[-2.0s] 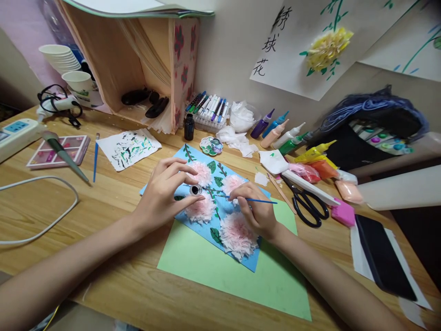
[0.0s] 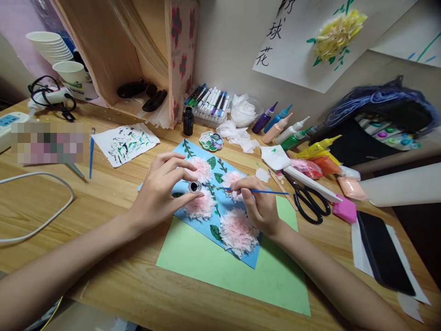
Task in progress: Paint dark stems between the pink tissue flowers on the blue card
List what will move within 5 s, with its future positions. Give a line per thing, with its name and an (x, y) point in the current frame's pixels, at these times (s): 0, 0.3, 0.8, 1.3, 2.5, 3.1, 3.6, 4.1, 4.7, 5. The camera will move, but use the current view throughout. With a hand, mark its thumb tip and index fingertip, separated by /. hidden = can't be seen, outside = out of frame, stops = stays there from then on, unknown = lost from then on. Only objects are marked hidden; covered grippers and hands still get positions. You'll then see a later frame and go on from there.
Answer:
blue paintbrush with green-stained ferrule: (252, 191) (248, 188) (246, 188) (248, 188) (277, 207) (262, 206) (265, 199) (250, 198) stops
small round ink cap: (194, 187) (194, 187) (195, 188) (195, 188) (199, 194) (200, 197) (195, 186) stops
left hand: (200, 191)/(196, 183) (200, 191)/(195, 185) (200, 192)/(195, 185) (200, 192)/(195, 186) (201, 195)/(198, 191) (200, 196)/(202, 193) (199, 189)/(195, 184) stops
right hand: (243, 190)/(233, 193) (240, 188)/(229, 190) (238, 188)/(228, 191) (240, 188)/(229, 189) (264, 208)/(244, 202) (247, 206)/(233, 205) (251, 198)/(241, 204) (238, 198)/(230, 201) stops

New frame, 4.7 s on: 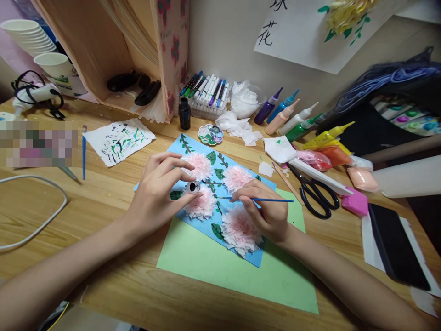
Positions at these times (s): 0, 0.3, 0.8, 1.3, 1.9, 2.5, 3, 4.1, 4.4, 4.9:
blue paintbrush with green-stained ferrule: (254, 199) (252, 197) (255, 194) (264, 197) (267, 218) (276, 218) (261, 200) stops
small round ink cap: (192, 187) (192, 187) (193, 186) (193, 187) (200, 196) stops
left hand: (197, 189)/(194, 184) (197, 189)/(194, 185) (198, 189)/(194, 185) (199, 189)/(194, 185) (200, 196)/(200, 192) (200, 195)/(201, 192) (200, 192)/(199, 190) stops
right hand: (241, 198)/(232, 202) (240, 196)/(232, 201) (241, 194)/(234, 199) (249, 196)/(239, 200) (249, 220)/(232, 215) (259, 220)/(237, 215) (244, 200)/(238, 207) stops

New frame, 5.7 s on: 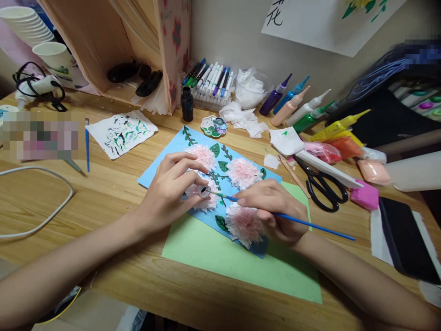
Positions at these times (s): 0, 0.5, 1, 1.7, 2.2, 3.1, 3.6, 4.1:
blue paintbrush with green-stained ferrule: (279, 215) (274, 211) (281, 203) (271, 205) (271, 204) (270, 208) (272, 204) (275, 205)
small round ink cap: (205, 190) (205, 190) (198, 180) stops
left hand: (207, 190)/(206, 187) (207, 191)/(205, 186) (201, 179)/(199, 176) stops
right hand: (259, 216)/(239, 208) (256, 213)/(236, 206) (266, 196)/(250, 205) (253, 199)/(244, 209) (254, 198)/(244, 210) (252, 200)/(243, 211) (252, 199)/(244, 209) (256, 197)/(248, 209)

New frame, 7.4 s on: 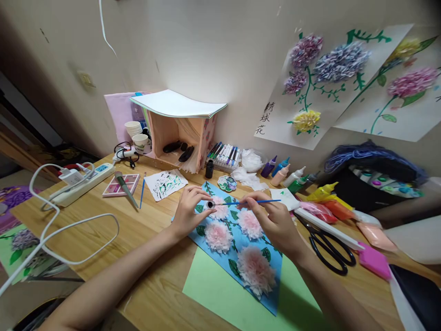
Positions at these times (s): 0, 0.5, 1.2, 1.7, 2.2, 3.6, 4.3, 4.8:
blue paintbrush with green-stained ferrule: (254, 202) (212, 178) (184, 192) (168, 199) stops
small round ink cap: (209, 204) (192, 207) (178, 201) (210, 175) (220, 157) (212, 160) stops
left hand: (216, 210)/(213, 201) (195, 204)/(190, 197) (184, 202)/(177, 196) (212, 177)/(210, 171) (212, 170)/(207, 163) (212, 170)/(210, 166) stops
right hand: (249, 199)/(241, 206) (216, 183)/(208, 184) (177, 199)/(176, 200) (212, 177)/(209, 180) (220, 155)/(216, 157) (214, 163)/(209, 163) (208, 164)/(212, 160) (212, 165)/(211, 161)

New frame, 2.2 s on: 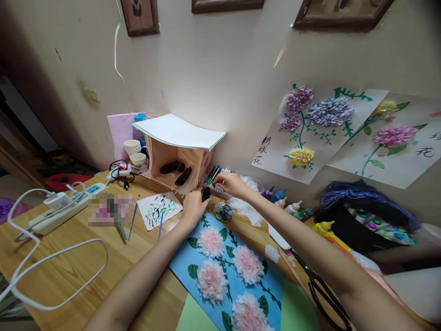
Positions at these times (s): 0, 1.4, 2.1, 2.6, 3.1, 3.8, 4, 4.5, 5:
small round ink cap: (218, 187) (210, 187) (207, 186) (208, 186) (209, 188) (210, 188) (209, 187) (209, 188) hidden
small black ink bottle: (206, 194) (205, 193) (206, 194) (206, 193) (206, 194) (206, 194) (206, 194) (205, 193) (272, 199)
left hand: (209, 198)/(204, 190) (210, 198)/(207, 193) (210, 198)/(207, 194) (210, 198)/(207, 193) (210, 198)/(207, 193) (210, 198)/(207, 193) (210, 198)/(207, 193) (211, 197)/(210, 191) (219, 185)/(214, 181)
right hand: (218, 184)/(214, 186) (211, 190)/(207, 190) (206, 192)/(210, 187) (209, 193)/(208, 188) (212, 192)/(207, 189) (209, 193)/(208, 188) (212, 192)/(208, 190) (212, 191)/(209, 190) (283, 193)/(282, 189)

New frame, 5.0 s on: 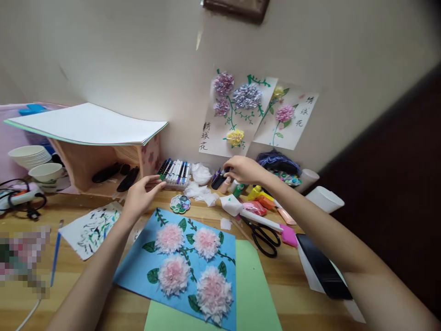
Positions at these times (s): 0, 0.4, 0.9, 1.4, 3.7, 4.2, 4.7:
blue paintbrush with green-stained ferrule: (111, 248) (111, 248) (111, 248) (111, 248) (111, 248) (111, 248) (103, 253)
blue card with pink tissue flowers: (187, 262) (187, 262) (191, 268) (188, 263) (207, 250) (197, 266) (192, 265)
left hand: (165, 183)/(161, 179) (146, 216)/(143, 228) (140, 241)/(137, 249) (137, 245)/(128, 250) unknown
right hand: (225, 174)/(224, 171) (219, 185)/(218, 178) (226, 191)/(225, 192) (241, 229)/(241, 237) (262, 226)/(266, 234) (243, 261)/(243, 265) (237, 245)/(239, 243)

